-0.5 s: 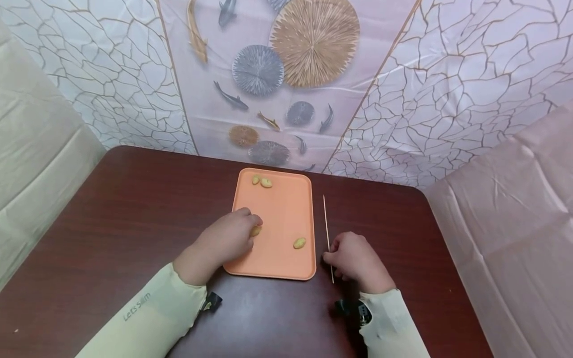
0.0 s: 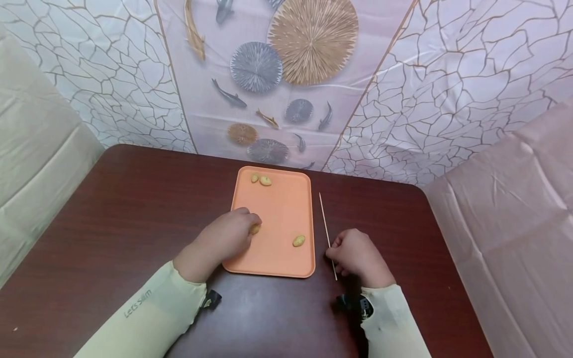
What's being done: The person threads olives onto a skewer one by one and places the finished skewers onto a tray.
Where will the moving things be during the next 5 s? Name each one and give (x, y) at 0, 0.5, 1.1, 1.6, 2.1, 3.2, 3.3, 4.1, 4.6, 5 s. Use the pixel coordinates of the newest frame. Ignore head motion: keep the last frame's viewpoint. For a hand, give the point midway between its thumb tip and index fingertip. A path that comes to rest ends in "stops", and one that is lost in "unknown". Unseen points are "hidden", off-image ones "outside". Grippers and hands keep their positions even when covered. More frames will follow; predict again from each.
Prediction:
wooden skewer: (328, 237) (330, 227) (308, 209) (284, 212) (281, 220) (278, 221) (277, 222) (277, 221) stops
green olive: (254, 229) (258, 219) (240, 196) (239, 192) (235, 189) (234, 190) (234, 190) (236, 191) stops
left hand: (257, 232) (267, 220) (250, 195) (245, 191) (242, 188) (243, 189) (243, 190) (244, 192) (243, 191) (247, 195)
right hand: (338, 254) (341, 244) (323, 230) (310, 233) (307, 240) (302, 240) (302, 240) (302, 241) (303, 240) (298, 243)

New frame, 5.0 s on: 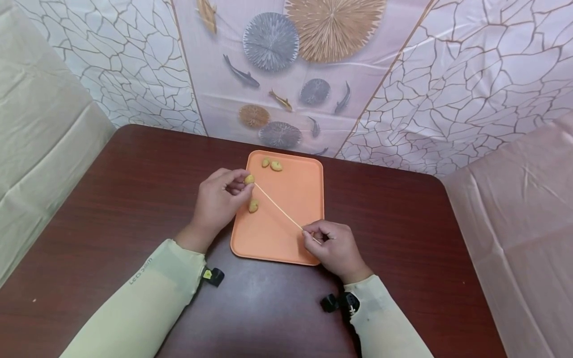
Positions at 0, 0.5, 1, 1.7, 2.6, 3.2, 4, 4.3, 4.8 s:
wooden skewer: (284, 212) (285, 210) (287, 208) (287, 205) (287, 203) (286, 203) (286, 202) stops
green olive: (249, 179) (255, 181) (264, 185) (277, 196) (292, 212) (298, 217) stops
left hand: (258, 181) (262, 183) (272, 187) (285, 198) (300, 214) (305, 220) stops

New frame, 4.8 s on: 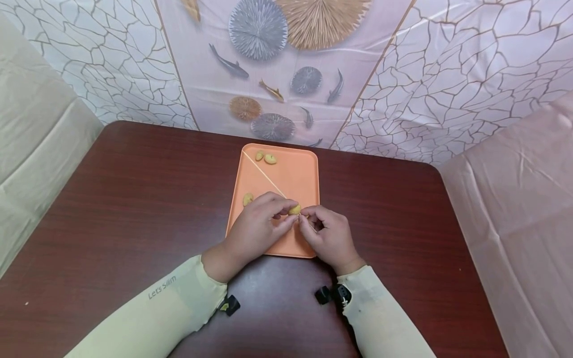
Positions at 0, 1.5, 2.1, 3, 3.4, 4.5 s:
wooden skewer: (279, 192) (314, 179) (310, 182) (303, 185) (298, 189) (288, 197)
green olive: (295, 210) (327, 196) (323, 198) (317, 201) (314, 204) (306, 211)
green olive: hidden hidden (305, 215) (269, 181) (251, 167) (245, 165)
left hand: (303, 212) (315, 219) (308, 216) (277, 180) (258, 167) (252, 165)
right hand: (306, 216) (334, 206) (332, 207) (327, 209) (324, 212) (317, 218)

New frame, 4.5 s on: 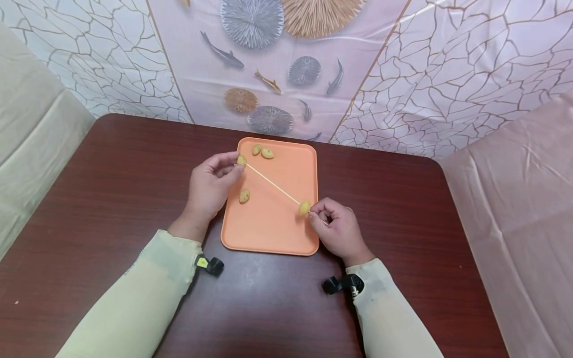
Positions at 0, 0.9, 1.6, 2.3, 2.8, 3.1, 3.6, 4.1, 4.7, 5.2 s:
green olive: (241, 160) (242, 165) (249, 168) (259, 173) (267, 177) (272, 180) (278, 186) (284, 191) (289, 196) (291, 199)
left hand: (248, 160) (251, 166) (258, 170) (268, 175) (275, 179) (279, 182) (285, 187) (291, 192) (297, 199) (298, 201)

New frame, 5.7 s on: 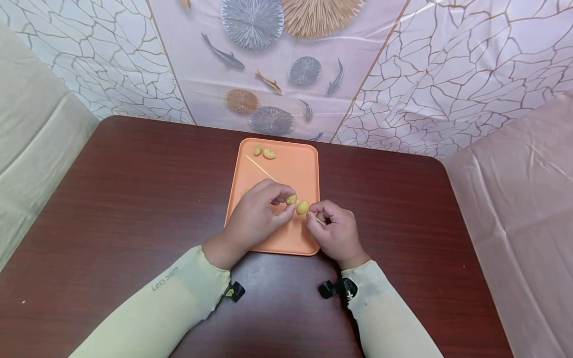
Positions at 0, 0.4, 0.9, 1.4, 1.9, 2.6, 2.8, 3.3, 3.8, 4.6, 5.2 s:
green olive: hidden hidden (246, 195) (246, 194) (248, 168) (240, 158) (237, 157) (237, 157) (237, 157) (241, 163) (254, 173)
left hand: (299, 201) (271, 189) (256, 194) (247, 199) (256, 170) (246, 157) (245, 156) (245, 157) (245, 158) (249, 165) (261, 175)

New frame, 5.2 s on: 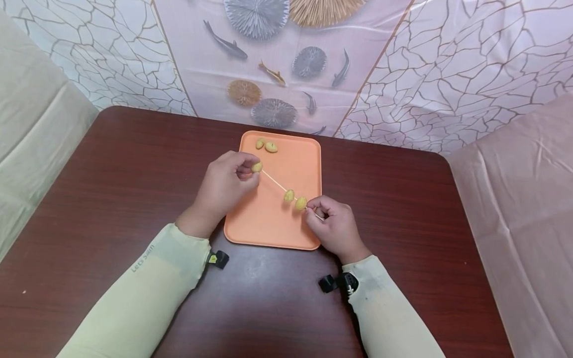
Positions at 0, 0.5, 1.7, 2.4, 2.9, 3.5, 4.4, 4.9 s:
wooden skewer: (282, 187) (286, 188) (286, 187) (312, 169) (312, 168) (308, 170) (294, 182) (291, 183)
green olive: (301, 204) (303, 203) (302, 201) (324, 186) (324, 186) (320, 188) (310, 197) (309, 198)
green olive: (289, 196) (291, 195) (291, 193) (315, 176) (315, 176) (311, 179) (299, 189) (297, 190)
green olive: (256, 167) (274, 179) (282, 185) (309, 166) (309, 165) (304, 168) (290, 180) (289, 182)
green olive: (271, 147) (271, 147) (271, 147) hidden hidden (276, 142) (253, 147) (250, 148)
left hand: (263, 170) (280, 182) (290, 187) (282, 147) (278, 148) (282, 142) (260, 146) (258, 148)
right hand: (312, 210) (313, 209) (313, 207) (332, 196) (332, 196) (329, 197) (321, 204) (319, 205)

